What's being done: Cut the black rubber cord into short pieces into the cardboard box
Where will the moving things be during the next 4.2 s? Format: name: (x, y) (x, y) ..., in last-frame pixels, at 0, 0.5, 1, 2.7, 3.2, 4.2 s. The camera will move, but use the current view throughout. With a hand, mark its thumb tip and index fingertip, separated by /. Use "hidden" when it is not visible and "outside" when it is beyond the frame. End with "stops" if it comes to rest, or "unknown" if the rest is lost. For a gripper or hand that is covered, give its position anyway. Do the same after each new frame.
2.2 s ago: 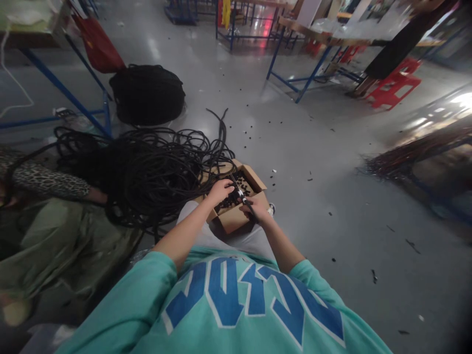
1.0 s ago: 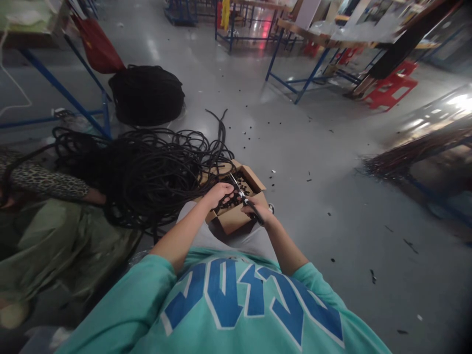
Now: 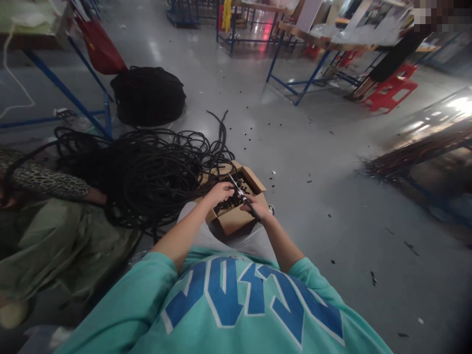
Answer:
black-handled scissors: (242, 195) (242, 194) (245, 194) (248, 218) (246, 221) (245, 227)
short length of black rubber cord: (231, 191) (232, 188) (230, 187) (218, 204) (228, 208) (225, 214)
left hand: (234, 192)/(236, 190) (233, 191)/(235, 187) (229, 187)/(230, 184) (225, 211)/(226, 204) (232, 211)/(233, 205) (235, 219)/(233, 214)
right hand: (241, 208)/(237, 197) (241, 207)/(238, 198) (242, 202)/(238, 195) (246, 235)/(242, 220) (245, 238)/(244, 217) (248, 243)/(240, 230)

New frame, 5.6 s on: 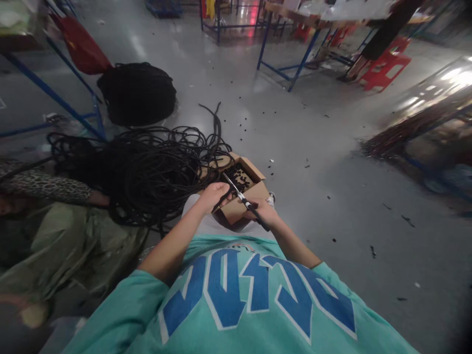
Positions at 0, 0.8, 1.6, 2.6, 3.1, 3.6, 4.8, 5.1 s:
black-handled scissors: (243, 199) (245, 200) (246, 201) (242, 187) (244, 183) (248, 193) (249, 200) (248, 200)
short length of black rubber cord: (223, 198) (224, 187) (223, 187) (224, 189) (227, 182) (222, 186) (228, 188) (227, 187)
left hand: (233, 185)/(231, 193) (231, 191)/(228, 184) (230, 191)/(228, 188) (232, 176)/(233, 183) (230, 170)/(235, 174) (228, 177)/(227, 175) (237, 191)/(233, 186) (236, 190)/(232, 185)
right hand: (246, 215)/(237, 205) (246, 219)/(238, 204) (250, 218)/(242, 209) (242, 203)/(237, 194) (240, 193)/(239, 187) (247, 206)/(243, 196) (246, 217)/(244, 196) (245, 218)/(243, 196)

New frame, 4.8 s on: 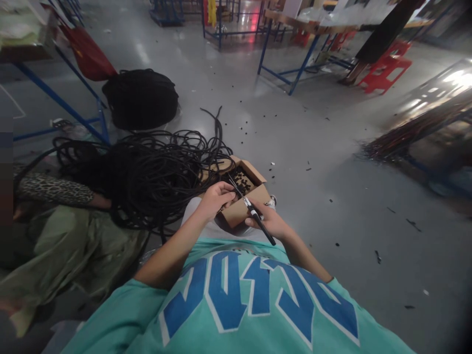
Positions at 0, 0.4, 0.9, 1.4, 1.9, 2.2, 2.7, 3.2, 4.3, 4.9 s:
right hand: (245, 221)/(244, 200) (245, 222)/(243, 200) (244, 222)/(243, 200) (246, 224)/(242, 205) (246, 222)/(241, 207) (244, 224)/(240, 204) (246, 225)/(240, 206) (246, 220)/(241, 206) (248, 224)/(243, 203) (251, 222)/(244, 212)

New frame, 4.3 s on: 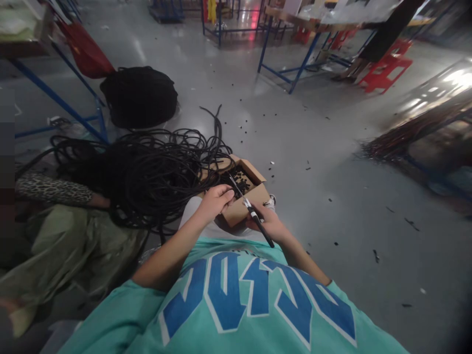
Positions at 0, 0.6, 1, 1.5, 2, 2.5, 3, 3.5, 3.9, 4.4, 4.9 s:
short length of black rubber cord: (229, 195) (229, 193) (225, 185) (227, 189) (229, 193) (230, 196) (229, 195) (230, 196) (228, 200) (228, 191) (228, 189)
left hand: (235, 191)/(234, 196) (237, 196)/(235, 191) (232, 187)/(231, 186) (233, 189)/(232, 192) (238, 194)/(237, 198) (240, 196)/(238, 200) (237, 200)/(234, 195) (241, 194)/(236, 198) (239, 190)/(235, 197) (233, 194)/(236, 190) (232, 191)/(234, 187)
right hand: (247, 224)/(242, 203) (250, 222)/(243, 212) (250, 212)/(248, 203) (246, 222)/(242, 205) (246, 222)/(242, 203) (246, 225)/(241, 207) (247, 224)/(241, 214) (245, 225)/(239, 208) (246, 221)/(241, 209) (247, 221)/(240, 208) (245, 214)/(239, 204)

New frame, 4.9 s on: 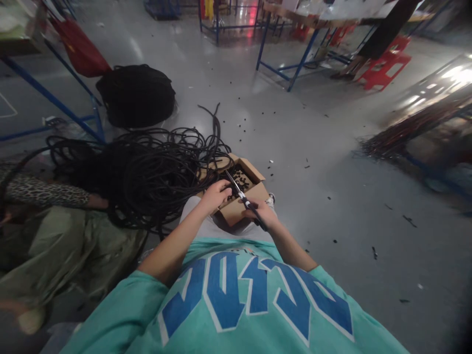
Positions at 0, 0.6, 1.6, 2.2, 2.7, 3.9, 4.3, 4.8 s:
black-handled scissors: (243, 197) (242, 186) (239, 198) (235, 197) (233, 194) (230, 189) (234, 184) (234, 192)
short length of black rubber cord: (226, 189) (219, 188) (223, 189) (221, 188) (220, 186) (216, 184) (215, 186) (213, 188)
left hand: (231, 191)/(233, 187) (223, 182)/(222, 180) (231, 191)/(228, 189) (225, 190)/(224, 188) (225, 189)/(224, 184) (221, 184)/(221, 180) (218, 184)/(218, 179) (216, 179)/(215, 181)
right hand: (244, 213)/(238, 204) (239, 197)/(237, 190) (242, 214)/(236, 204) (238, 213)/(233, 206) (235, 208)/(231, 201) (231, 201)/(230, 200) (229, 192)/(231, 190) (231, 203)/(231, 197)

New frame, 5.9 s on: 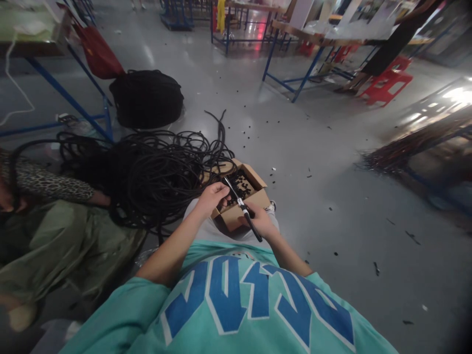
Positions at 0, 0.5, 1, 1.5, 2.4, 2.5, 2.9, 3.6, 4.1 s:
black-handled scissors: (241, 204) (241, 203) (241, 204) (237, 199) (234, 197) (236, 194) (239, 204) stops
left hand: (232, 188)/(228, 192) (233, 194)/(229, 190) (232, 197)/(230, 195) (230, 192)/(227, 189) (225, 183)/(224, 190) (223, 181)/(222, 189) (222, 179)/(218, 186) (229, 191)/(227, 189) (229, 190)/(229, 191)
right hand: (240, 218)/(238, 207) (242, 220)/(238, 210) (241, 222)/(234, 209) (238, 215)/(234, 208) (237, 212)/(233, 207) (237, 209)/(234, 203) (236, 218)/(234, 208) stops

